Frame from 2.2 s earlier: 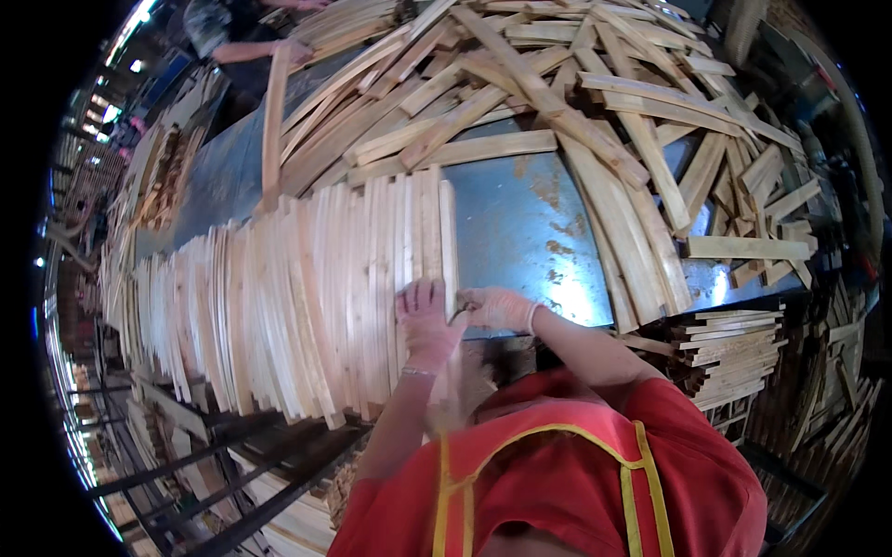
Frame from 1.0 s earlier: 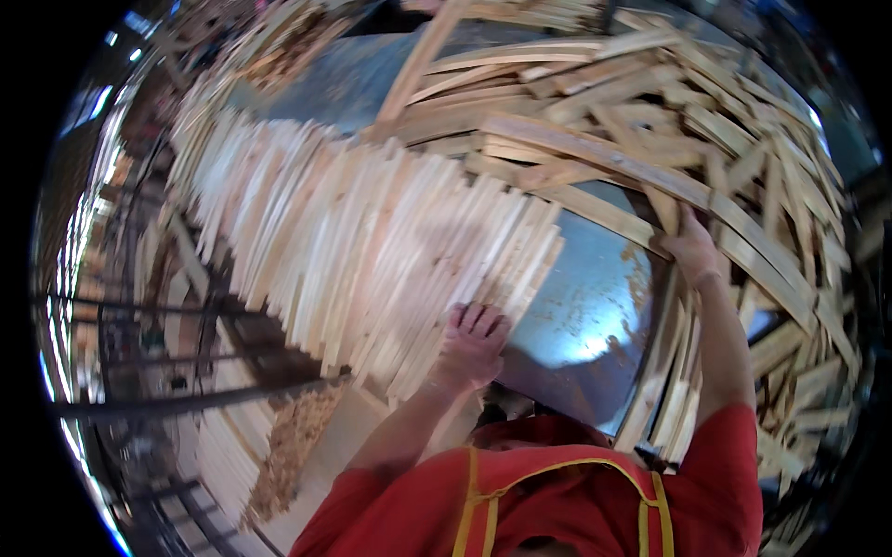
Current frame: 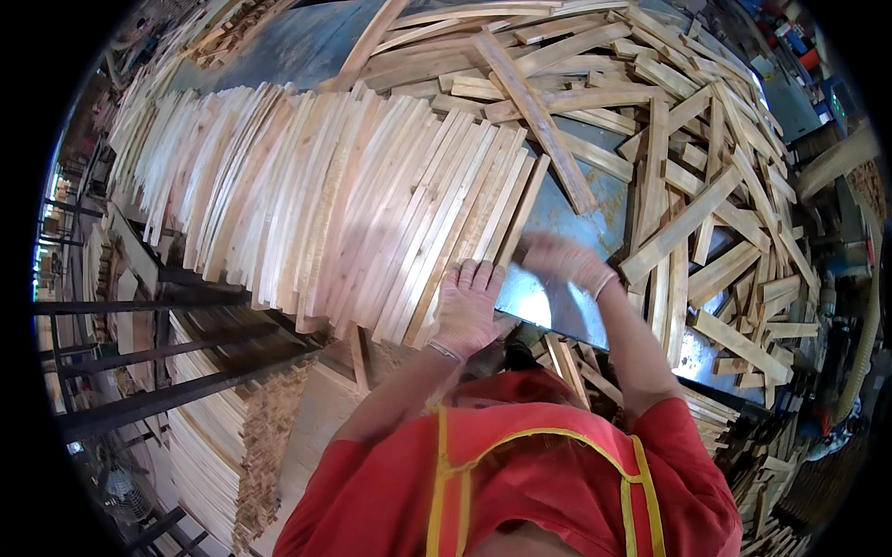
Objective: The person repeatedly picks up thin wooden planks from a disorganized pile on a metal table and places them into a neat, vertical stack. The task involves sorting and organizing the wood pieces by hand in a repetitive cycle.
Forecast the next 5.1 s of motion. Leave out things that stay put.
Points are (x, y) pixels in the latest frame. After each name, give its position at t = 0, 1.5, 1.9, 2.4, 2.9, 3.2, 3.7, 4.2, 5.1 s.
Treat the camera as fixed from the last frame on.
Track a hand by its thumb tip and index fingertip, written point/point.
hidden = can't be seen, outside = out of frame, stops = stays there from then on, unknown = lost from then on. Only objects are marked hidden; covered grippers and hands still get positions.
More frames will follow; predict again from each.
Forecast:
light wooden plank: (683, 226) (698, 231) (608, 258) (497, 264) (498, 268) hidden hidden hidden hidden
beige wooden plank: (652, 181) (652, 181) (652, 181) (652, 181) (636, 199) (617, 213) (516, 253) hidden hidden
bundle of pale wooden planks: hidden hidden hidden hidden hidden hidden (456, 257) (497, 257) (504, 235)
left hand: (505, 310)/(497, 270) (410, 340)/(420, 336) (458, 255)/(448, 228) (351, 261)/(326, 227) (342, 269)/(324, 231) (342, 283)/(316, 249) (374, 322)/(391, 320) (461, 249)/(428, 247) (449, 230)/(430, 181)
right hand: (522, 268)/(523, 240) (680, 240)/(709, 225) (592, 286)/(610, 259) (507, 273)/(516, 253) (622, 215)/(648, 186) (603, 244)/(616, 217) (528, 253)/(547, 237) (538, 240)/(561, 228) (564, 219)/(587, 183)

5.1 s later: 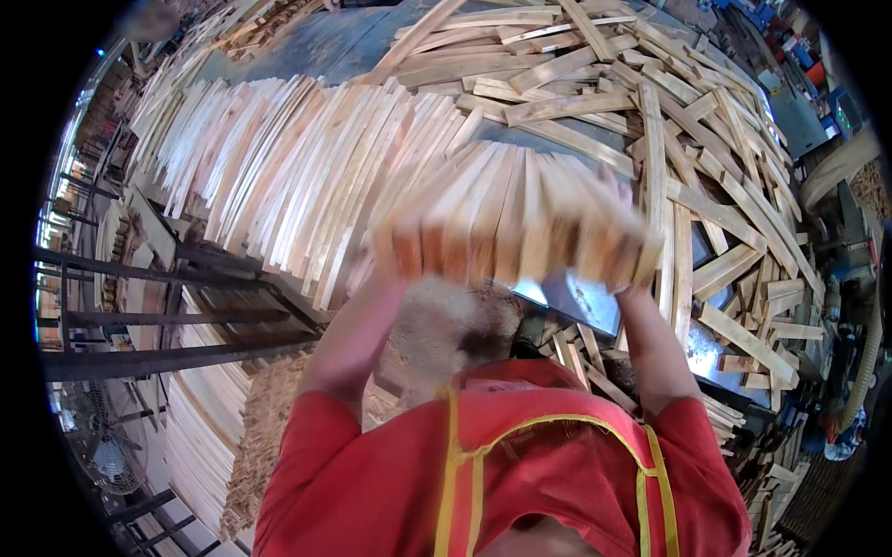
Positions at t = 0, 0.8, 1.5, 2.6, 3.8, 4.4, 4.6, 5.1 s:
bundle of pale wooden planks: (519, 216) (466, 243) (498, 236) (537, 107) (225, 423) (201, 407) (200, 377) (212, 371)
left hand: (468, 210)/(453, 165) (379, 319)/(380, 320) (444, 260)/(411, 244) (490, 214)/(427, 144) (288, 494)/(260, 498) (219, 451)/(214, 459) (201, 410)/(198, 414) (203, 391)/(191, 391)
right hand: (574, 201)/(595, 171) (534, 243)/(541, 218) (559, 231)/(574, 224) (630, 185)/(653, 150) (289, 411)/(281, 394) (221, 385)/(227, 369) (214, 362)/(224, 343) (252, 399)/(250, 380)

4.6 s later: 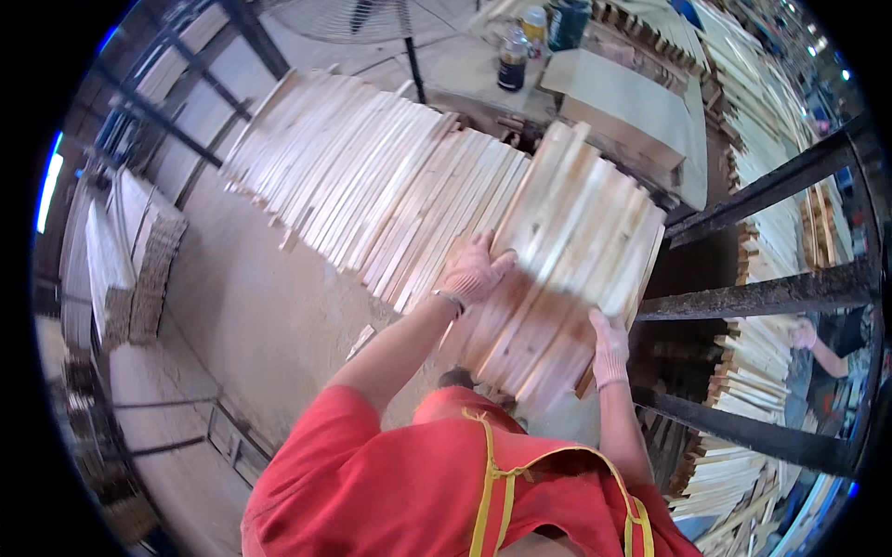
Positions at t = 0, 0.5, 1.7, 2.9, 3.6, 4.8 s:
bundle of yellowish wooden planks: hidden hidden (722, 462) (792, 403) (770, 327) (765, 350)
left hand: (509, 268)/(483, 231) (514, 234)/(504, 197) (720, 438)/(732, 407) (807, 369)/(810, 338) (767, 310)/(773, 295) (730, 398)/(754, 365)
right hand: (591, 314)/(600, 309) (546, 384)/(561, 362) (682, 521)/(675, 517) (780, 420)/(770, 416) (797, 346)/(795, 345) (677, 513)/(666, 522)

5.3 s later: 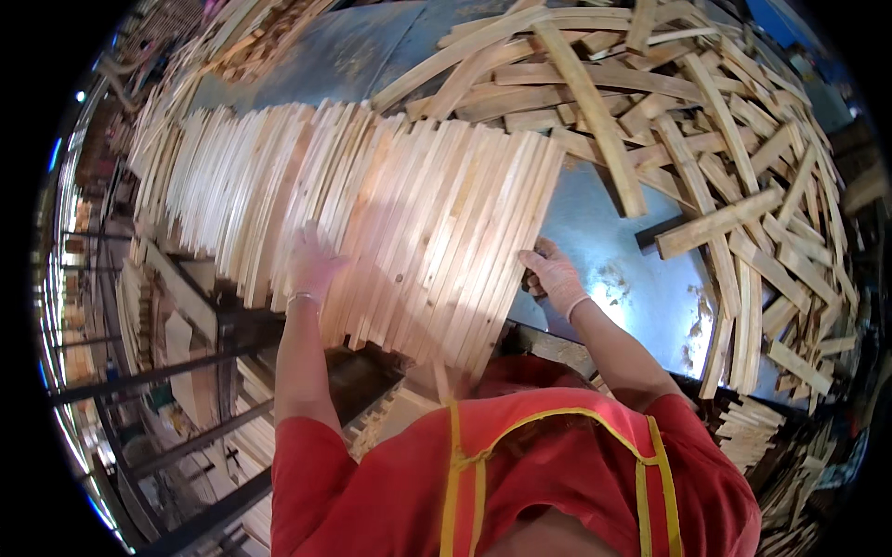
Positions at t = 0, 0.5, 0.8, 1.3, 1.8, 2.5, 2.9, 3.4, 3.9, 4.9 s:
long light wooden plank: (595, 114) (591, 138) (563, 252) (562, 257) (526, 253) hidden hidden hidden hidden hidden
knotty tan wooden plank: (722, 223) (722, 223) (722, 221) (674, 262) (543, 266) (550, 250) hidden hidden hidden hidden
long pale wooden plank: (700, 209) (700, 209) (700, 209) (700, 209) (700, 209) (700, 209) (700, 209) (701, 209) (603, 260) (529, 278)
yellowish wooden plank: hidden hidden hidden hidden hidden hidden hidden (774, 271) (791, 238) (660, 306)
left hand: (346, 256)/(311, 225) (492, 313)/(477, 272) (569, 302)/(547, 258) (567, 308)/(564, 275) (525, 312)/(515, 284) (520, 314)/(523, 287) (361, 276)/(349, 256) (570, 342)/(574, 299) (594, 303)/(578, 290) (608, 399)/(608, 360)
right hand: (523, 251)/(525, 240) (598, 240)/(611, 210) (706, 212)/(733, 206) (668, 261)/(678, 226) (542, 279)/(542, 254) (592, 285)/(604, 259) (592, 287)/(601, 263) (689, 228)/(705, 206) (731, 210)/(743, 193) (620, 368)/(612, 348)

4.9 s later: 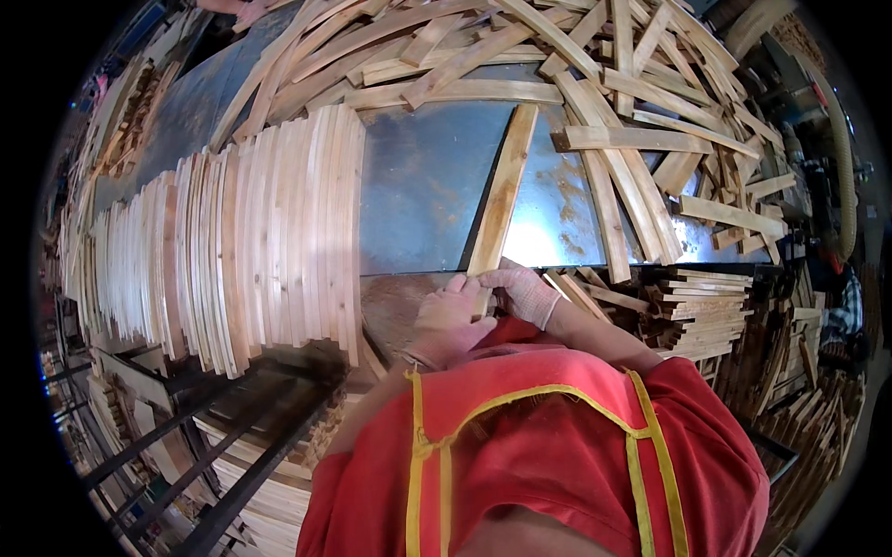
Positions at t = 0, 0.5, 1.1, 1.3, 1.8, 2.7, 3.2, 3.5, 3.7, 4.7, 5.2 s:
yellowish wooden plank: (500, 202) outside hidden hidden hidden hidden hidden hidden hidden hidden hidden
brownish wooden plank: (636, 139) (636, 139) (535, 193) (500, 207) (362, 232) (363, 219) hidden hidden hidden hidden hidden
pale wooden plank: (616, 167) (616, 167) (616, 167) (603, 164) (569, 179) (375, 219) hidden hidden hidden hidden hidden
beige wooden plank: (638, 170) (638, 170) (638, 170) (625, 169) (592, 196) (578, 196) (389, 226) (391, 220) (391, 220) hidden hidden
long yellowish wooden plank: (551, 31) (551, 31) (551, 31) (551, 31) (551, 31) (551, 31) (551, 31) (525, 14) (510, 12) (439, 111) (407, 204)
pinkish wooden plank: hidden hidden (473, 59) (473, 59) (473, 59) (473, 59) (473, 59) (473, 59) (473, 59) (434, 141) (397, 219)
left hand: (488, 319)/(473, 279) (495, 295)/(485, 267) (520, 250)/(507, 202) (476, 266)/(464, 228) (391, 269)/(366, 235) (379, 271)/(343, 244) (408, 251)/(376, 215) (397, 248)/(372, 216) (395, 253)/(372, 221) (452, 214)/(409, 186) (244, 295)/(225, 278)
right hand: (483, 281)/(473, 266) (650, 75)/(653, 59) (593, 172)/(598, 139) (623, 178)/(634, 165) (578, 191)/(595, 177) (564, 184)/(594, 158) (399, 224)/(396, 210) (522, 50)/(536, 32) (554, 58)/(562, 34) (447, 169)/(452, 157) (411, 252)/(426, 239)

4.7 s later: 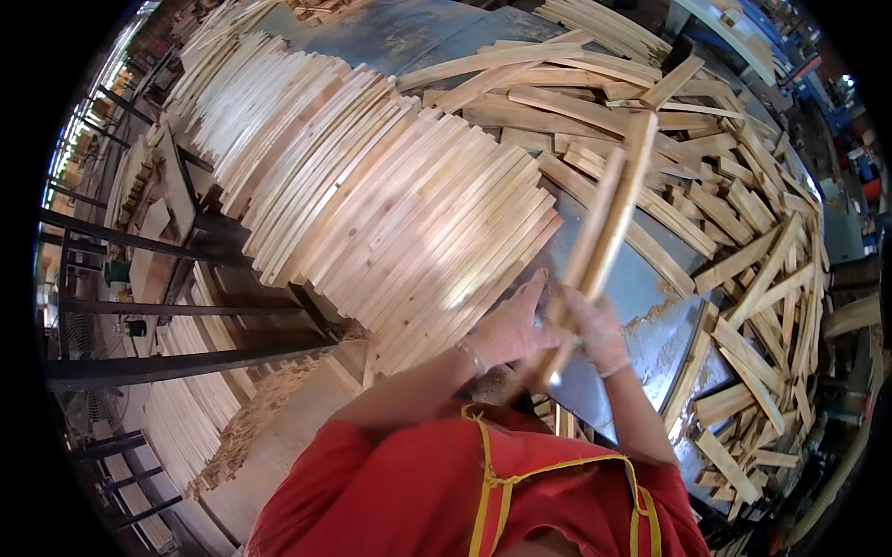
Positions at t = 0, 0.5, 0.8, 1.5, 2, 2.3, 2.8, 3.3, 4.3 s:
long yellowish wooden plank: (608, 244) (519, 284) (534, 258) (526, 261) hidden hidden hidden hidden hidden
pinkish wooden plank: (581, 258) (500, 286) hidden hidden hidden hidden hidden hidden hidden
pair of pale wooden planks: (627, 212) (627, 212) (628, 210) (611, 235) (515, 283) (524, 284) stops
tan wooden plank: (751, 353) (751, 353) (751, 353) (751, 353) (751, 353) (751, 353) (699, 366) (573, 292) (517, 305)
light wooden plank: (754, 387) (754, 387) (754, 387) (754, 387) (754, 387) (758, 390) (738, 384) (592, 328) (528, 304)
left hand: (551, 330)/(535, 276) (329, 229)/(326, 202) (487, 309)/(483, 259) (489, 311)/(498, 271) (513, 303)/(518, 259) (496, 301)/(507, 262) (536, 343)/(551, 297) (508, 366)/(513, 320) (326, 228)/(328, 202)
right hand: (575, 294)/(583, 282) (491, 322)/(508, 319) (636, 237)/(649, 222) (625, 300)/(646, 262) (494, 350)/(505, 321) (735, 350)/(725, 356) (680, 373)/(682, 360) (582, 333)/(569, 331) (621, 350)/(643, 333)

